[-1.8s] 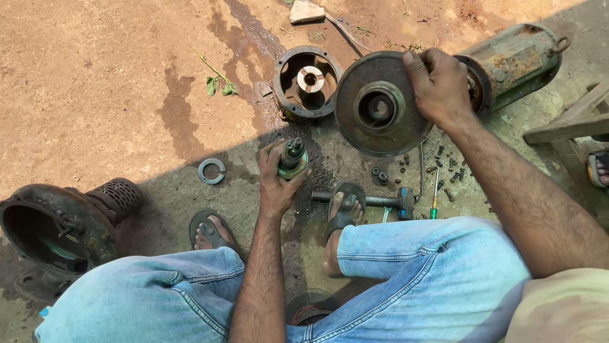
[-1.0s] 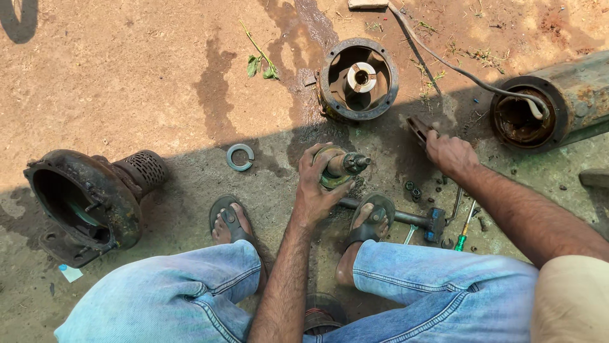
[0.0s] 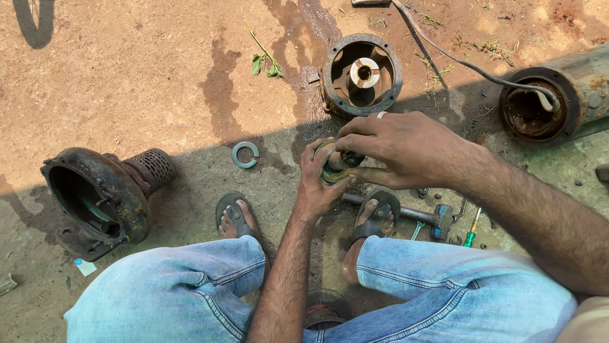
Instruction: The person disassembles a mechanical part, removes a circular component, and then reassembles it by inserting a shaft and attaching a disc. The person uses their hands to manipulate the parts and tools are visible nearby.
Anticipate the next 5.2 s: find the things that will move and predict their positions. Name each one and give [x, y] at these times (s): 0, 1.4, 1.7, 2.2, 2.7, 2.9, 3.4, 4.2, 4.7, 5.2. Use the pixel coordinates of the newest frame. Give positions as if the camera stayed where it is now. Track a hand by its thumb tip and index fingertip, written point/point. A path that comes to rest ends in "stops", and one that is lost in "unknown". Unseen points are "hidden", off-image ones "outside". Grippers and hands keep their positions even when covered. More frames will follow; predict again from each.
metal rotor shaft: [340, 164] [331, 169] [338, 163] [339, 165] [337, 172] [346, 163] [342, 162] [355, 159] [356, 154] [355, 159]
left hand: [354, 179]/[340, 145] [353, 177]/[339, 144] [357, 179]/[343, 147] [359, 181]/[343, 147] [360, 181]/[342, 150] [359, 181]/[346, 149] [352, 185]/[342, 145] [347, 161]/[348, 150] [336, 155]/[341, 149] [347, 152]/[346, 143]
right hand: [356, 176]/[343, 143] [348, 160]/[347, 145] [360, 171]/[357, 140] [360, 165]/[358, 151] [337, 151]/[340, 136] [354, 129]/[361, 121] [368, 171]/[358, 145] [367, 178]/[360, 145] [371, 174]/[364, 140] [365, 178]/[355, 148]

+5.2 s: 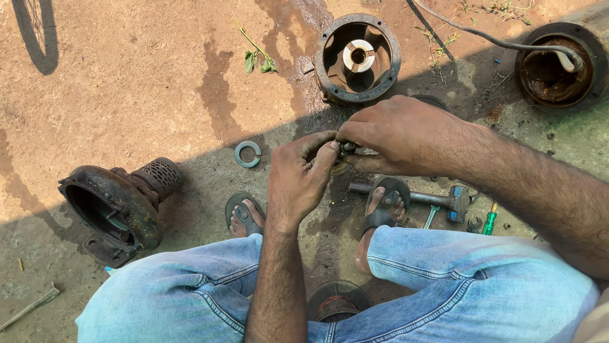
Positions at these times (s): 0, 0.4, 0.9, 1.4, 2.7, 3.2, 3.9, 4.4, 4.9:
metal rotor shaft: [344, 151] [338, 153] [333, 169] [331, 171] [334, 144] [343, 144] [338, 136] [334, 149] [329, 153]
left hand: [332, 145]/[335, 134] [324, 157]/[331, 138] [322, 168]/[324, 151] [322, 173]/[328, 155] [330, 149]/[323, 131] [338, 151]/[331, 133] [336, 151]/[325, 128] [326, 152]/[320, 140] [318, 143]/[318, 134]
right hand: [356, 169]/[344, 138] [355, 174]/[344, 141] [343, 182]/[342, 158] [347, 193]/[343, 162] [341, 165]/[348, 136] [347, 162]/[353, 135] [345, 158]/[338, 125] [338, 139]/[338, 118] [335, 140]/[325, 124]

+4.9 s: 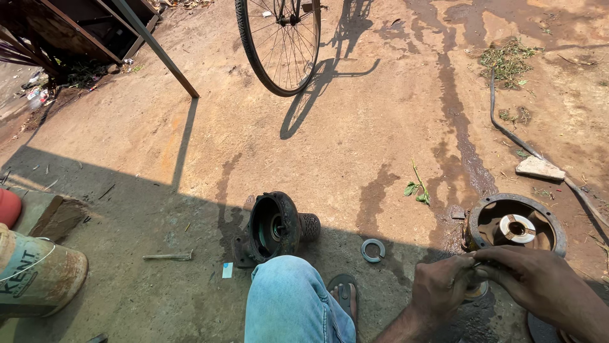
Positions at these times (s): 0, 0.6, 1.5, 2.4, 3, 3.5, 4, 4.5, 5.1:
metal rotor shaft: [476, 281] [488, 274] [497, 278] [509, 280] [480, 288] [493, 283] [511, 288] [516, 287] [500, 297]
left hand: [474, 265]/[476, 258] [499, 293]/[488, 267] [515, 289]/[509, 270] [506, 296]/[522, 263] [456, 256]/[472, 228] [473, 267]/[476, 256] [476, 277]/[471, 275] [512, 313]/[500, 256] [505, 321]/[507, 268]
right hand: [486, 275]/[481, 257] [499, 254]/[507, 239] outside outside [516, 301]/[551, 264] [514, 276]/[550, 282] [572, 283]/[556, 261] [559, 290]/[530, 272] [504, 291]/[513, 272]

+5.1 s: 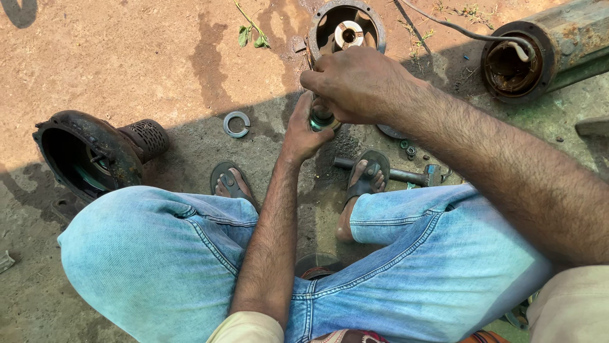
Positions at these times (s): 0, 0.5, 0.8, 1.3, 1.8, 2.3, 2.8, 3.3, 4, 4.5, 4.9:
metal rotor shaft: [323, 115] [322, 117] [323, 117] [332, 116] [333, 112] [334, 110] [334, 111] [340, 111] [344, 103] [344, 99] [340, 100]
left hand: [333, 134]/[321, 90] [341, 139]/[329, 98] [341, 139]/[331, 96] [346, 136]/[324, 89] [346, 134]/[328, 88] [346, 131]/[328, 84] [339, 138]/[333, 92] [348, 136]/[337, 85] [359, 111]/[341, 80] [363, 106]/[354, 84] [364, 107]/[347, 77]
right hand: [321, 105]/[321, 85] [327, 101]/[323, 84] [323, 101]/[325, 83] [331, 94]/[330, 79] [338, 95]/[334, 78] [338, 97]/[339, 76] [343, 97]/[340, 78] [359, 96]/[354, 81] [360, 95]/[354, 82] [352, 105]/[354, 87] [343, 109]/[334, 72]

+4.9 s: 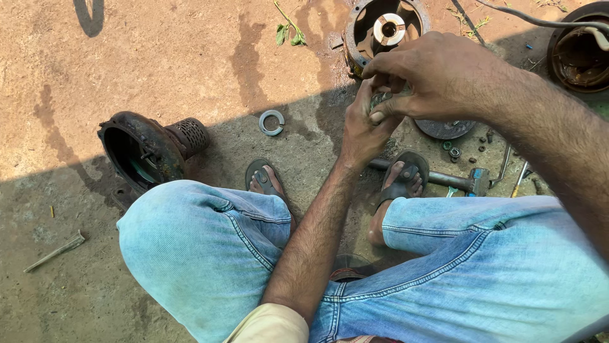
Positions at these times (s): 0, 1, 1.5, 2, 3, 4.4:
metal rotor shaft: [380, 100] [354, 120] [352, 106] [346, 100] [291, 108] [293, 133]
round metal bearing housing with green interior: hidden hidden outside outside outside [485, 184]
left hand: [406, 106]/[388, 75] [364, 104]/[353, 96] [356, 93]/[345, 80] [341, 87]/[336, 82] [260, 83]/[261, 85] [303, 115]/[300, 110]

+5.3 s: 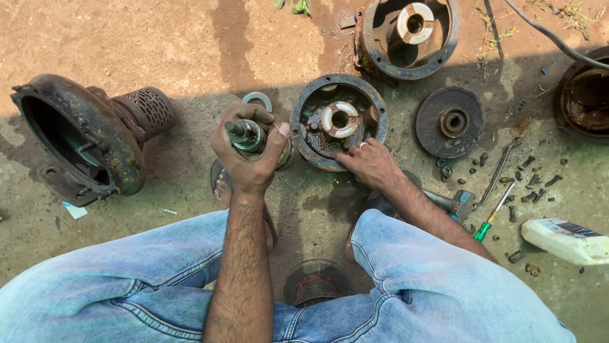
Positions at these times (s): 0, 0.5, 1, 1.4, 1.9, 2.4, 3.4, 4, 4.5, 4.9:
metal rotor shaft: [259, 140] [280, 170] [315, 151] [334, 152] [405, 148] [397, 145] [398, 145] [396, 149] stops
round metal bearing housing with green interior: [340, 122] [355, 131] [387, 137] stops
left hand: [280, 124]/[267, 121] [225, 138]/[222, 150] [239, 166]/[220, 151] [280, 164]/[257, 152] [392, 145]/[376, 129] [381, 147]/[367, 132] [383, 135]/[371, 133] [381, 138]/[370, 136] [378, 139]/[366, 137] [377, 140]/[363, 137]
right hand: [356, 161]/[343, 154] [347, 174]/[341, 163] [412, 197]/[426, 182] [425, 203]/[441, 189] [427, 207]/[441, 194] [427, 211]/[442, 198] stops

